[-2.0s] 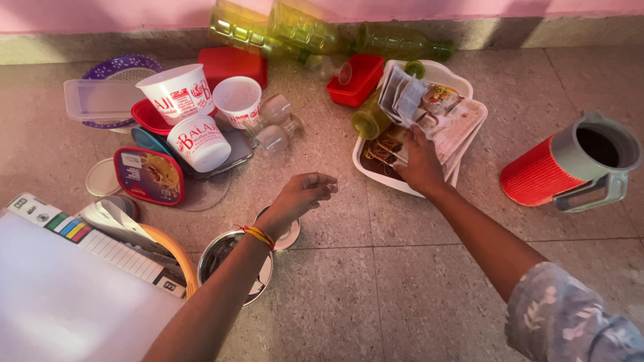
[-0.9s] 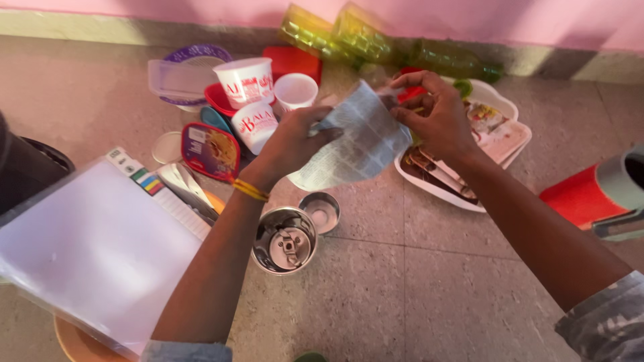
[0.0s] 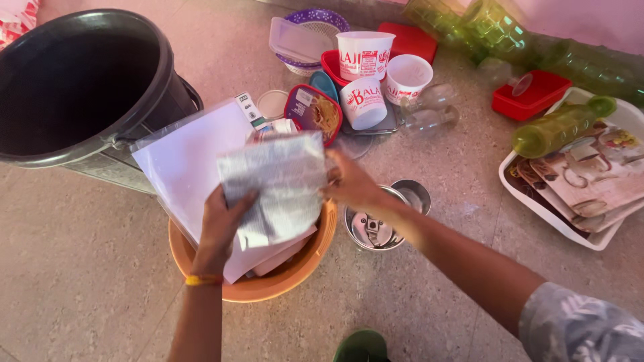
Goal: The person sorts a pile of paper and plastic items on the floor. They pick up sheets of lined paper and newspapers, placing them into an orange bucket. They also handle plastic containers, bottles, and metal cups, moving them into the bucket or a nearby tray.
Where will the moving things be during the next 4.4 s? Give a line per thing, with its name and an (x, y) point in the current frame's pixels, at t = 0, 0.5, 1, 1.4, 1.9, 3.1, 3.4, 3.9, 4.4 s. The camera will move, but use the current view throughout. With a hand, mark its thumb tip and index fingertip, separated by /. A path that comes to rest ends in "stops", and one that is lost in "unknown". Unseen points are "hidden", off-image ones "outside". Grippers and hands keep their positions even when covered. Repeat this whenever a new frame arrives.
folded newspaper: (276, 188) (279, 214) (297, 200) stops
small steel cup: (412, 197) (412, 197) (412, 197) (412, 197) (412, 197) (412, 197) (414, 200) (420, 192) (416, 177)
steel mixer jar: (375, 221) (375, 221) (375, 221) (375, 221) (375, 221) (372, 228) (369, 224) (385, 209) (382, 214)
left hand: (256, 193)/(253, 184) (263, 214)/(233, 200) (297, 179)/(253, 141) (347, 138)/(325, 94) (422, 129)/(418, 83) (376, 216)/(378, 202) (354, 205)/(359, 199) (371, 193)/(367, 182) (393, 179)/(390, 166)
right hand: (320, 192)/(321, 157) (335, 199)/(331, 172) (387, 170)/(385, 149) (417, 145)/(410, 130) (472, 138)/(465, 125) (440, 205)/(424, 200) (433, 215)/(414, 211) (447, 217)/(430, 210) (428, 198)/(426, 194)

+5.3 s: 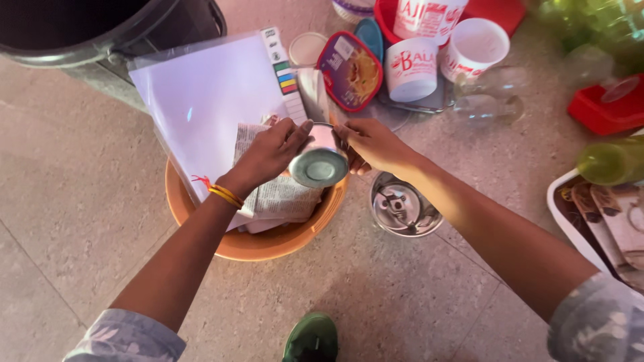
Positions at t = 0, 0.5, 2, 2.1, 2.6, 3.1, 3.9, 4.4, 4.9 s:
small steel cup: (320, 156) (317, 163) (309, 169) stops
steel mixer jar: (404, 204) (404, 204) (422, 184) (423, 172) (326, 147) (254, 181) (253, 190) stops
left hand: (309, 129)/(296, 144) (303, 140)/(286, 134) (387, 211)/(388, 185) (392, 200)/(390, 172) (298, 160)/(292, 134) (219, 187)/(217, 173) (225, 203)/(234, 166) (294, 179)/(295, 122) (394, 184)/(407, 124)
right hand: (338, 126)/(338, 147) (318, 147)/(324, 130) (457, 209)/(455, 195) (463, 196)/(460, 184) (368, 172)/(370, 155) (273, 191)/(283, 183) (276, 190)/(273, 171) (317, 169)/(309, 153) (441, 168)/(428, 144)

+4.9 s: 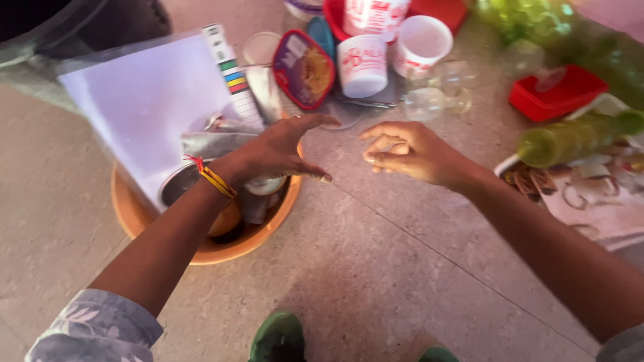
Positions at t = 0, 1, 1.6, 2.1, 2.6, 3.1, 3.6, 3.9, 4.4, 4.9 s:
green textured plastic bottle: (574, 139) (574, 139) (545, 150) (519, 168) (489, 152) (447, 143) (457, 146) stops
small tray with teacup print: (594, 193) (594, 193) (579, 202) (569, 214) (574, 216) (570, 213) (546, 222) (556, 216) (550, 211) (563, 198)
small tray with teacup print: hidden (613, 232) (627, 242) outside (624, 257) (639, 248) outside stops
large white tray with fruit print: (574, 181) (579, 184) (549, 196) (526, 217) (511, 219) stops
left hand: (328, 181)/(336, 120) (514, 231)/(506, 182) (497, 226)/(484, 184) (511, 213)/(467, 169) (483, 190)/(450, 168) (455, 181)/(420, 159) (497, 205)/(492, 171) (514, 246)/(509, 204) (503, 250)/(497, 210) (530, 237)/(546, 221)
right hand: (371, 161)/(360, 138) (495, 215)/(498, 192) (485, 242)/(478, 221) (480, 267)/(469, 246) (506, 229)/(497, 219) (500, 225)/(494, 218) (581, 228)/(598, 215) (574, 234)/(612, 232) (574, 232)/(577, 225) (602, 212)/(600, 210)

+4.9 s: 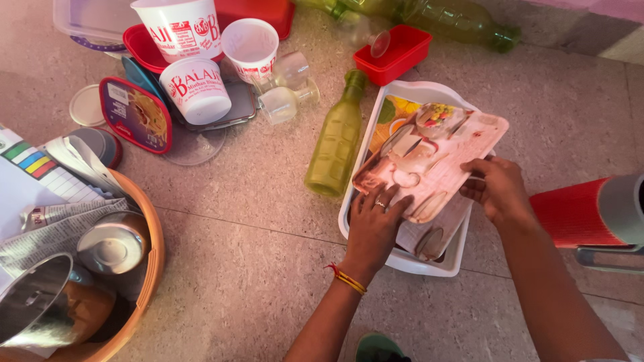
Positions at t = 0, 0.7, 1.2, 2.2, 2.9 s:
small tray with teacup print: (431, 161) (436, 155) (380, 155) outside outside
left hand: (402, 217)/(410, 197) (376, 202)/(377, 188) (312, 196)/(303, 180) outside outside
right hand: (466, 164)/(467, 161) (461, 135)/(460, 145) (449, 129)/(461, 105) (239, 148)/(245, 137) (44, 247)/(65, 234)

